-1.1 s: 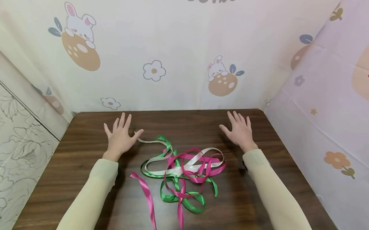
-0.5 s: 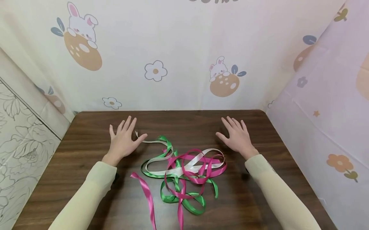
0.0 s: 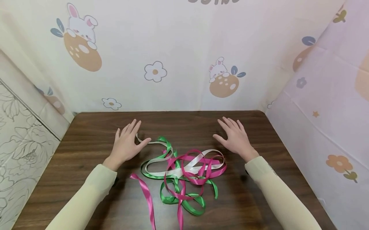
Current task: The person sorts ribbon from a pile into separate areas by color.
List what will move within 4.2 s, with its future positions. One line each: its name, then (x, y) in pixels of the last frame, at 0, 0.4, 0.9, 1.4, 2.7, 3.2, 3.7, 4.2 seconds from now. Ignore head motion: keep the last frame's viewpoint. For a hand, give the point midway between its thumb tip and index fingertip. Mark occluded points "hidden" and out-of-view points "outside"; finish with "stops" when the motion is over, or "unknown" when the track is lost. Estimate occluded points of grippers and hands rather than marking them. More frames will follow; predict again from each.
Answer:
left hand: (150, 131) (155, 134) (160, 138) (164, 143) (172, 158) (173, 161) (174, 164) (174, 167)
right hand: (222, 128) (215, 131) (210, 134) (205, 139) (195, 147) (192, 150) (189, 154) (187, 156)

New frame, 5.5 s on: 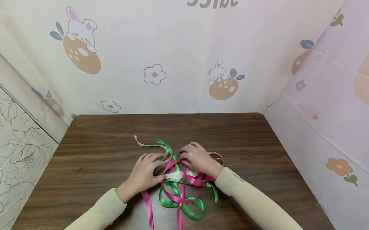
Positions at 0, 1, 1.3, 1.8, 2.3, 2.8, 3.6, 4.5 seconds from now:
pink satin ribbon: (174, 163) (173, 161) (173, 159) (173, 153) (174, 151) (176, 148) (177, 143) (177, 142)
left hand: (171, 172) (166, 170) (164, 166) (163, 158) (161, 155) (158, 153) (151, 150) (140, 149)
right hand: (186, 162) (190, 159) (190, 158) (192, 154) (195, 151) (200, 146) (212, 139) (223, 139)

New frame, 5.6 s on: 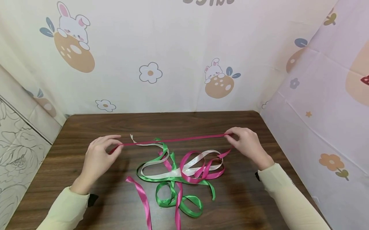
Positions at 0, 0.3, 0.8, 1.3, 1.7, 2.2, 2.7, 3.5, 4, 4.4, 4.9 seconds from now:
pink satin ribbon: (174, 141) (175, 140) (175, 139) (176, 140) (177, 138) (179, 132) (180, 126) (179, 118) stops
left hand: (126, 147) (124, 146) (121, 144) (118, 144) (118, 143) (121, 135) (123, 128) (125, 118) (127, 119) stops
right hand: (232, 136) (233, 136) (236, 138) (242, 138) (247, 137) (249, 130) (247, 125) (242, 117) (238, 118) stops

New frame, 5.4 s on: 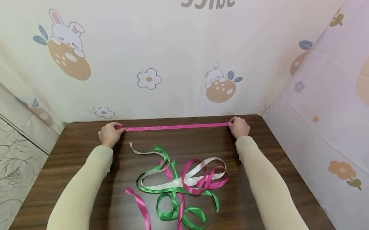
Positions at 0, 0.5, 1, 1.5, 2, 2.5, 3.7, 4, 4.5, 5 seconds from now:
left hand: (127, 127) (125, 126) (123, 126) (125, 128) (135, 128) (150, 134) (172, 149) (177, 153) (182, 160) (187, 164)
right hand: (236, 123) (239, 122) (247, 119) (244, 124) (241, 127) (233, 133) (222, 144) (219, 146) (216, 152) (212, 156)

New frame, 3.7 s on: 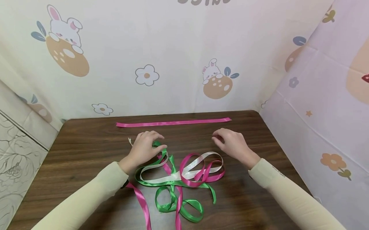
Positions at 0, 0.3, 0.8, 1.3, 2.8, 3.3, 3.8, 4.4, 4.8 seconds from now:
pink satin ribbon: (198, 176) (198, 176) (198, 176) (198, 176) (193, 156) (193, 156) (194, 151) (187, 148) (187, 144)
left hand: (170, 144) (175, 147) (180, 154) (185, 158) (189, 167) (187, 165) (184, 158) (178, 155) (173, 151)
right hand: (219, 138) (216, 141) (213, 146) (209, 150) (207, 157) (212, 152) (219, 146) (230, 139) (237, 136)

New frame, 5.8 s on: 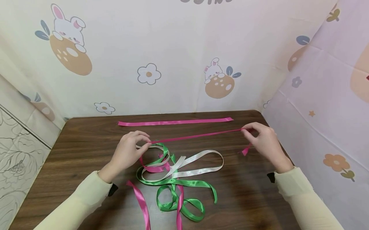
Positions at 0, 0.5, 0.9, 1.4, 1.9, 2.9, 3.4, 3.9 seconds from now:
pink satin ribbon: (188, 137) (188, 136) (187, 135) (186, 135) (183, 133) (182, 130) (181, 125) (181, 126)
left hand: (155, 145) (141, 143) (132, 142) (124, 140) (119, 137) (116, 131) (118, 127) (120, 127)
right hand: (250, 131) (253, 131) (254, 130) (256, 131) (257, 132) (258, 126) (254, 120) (249, 123)

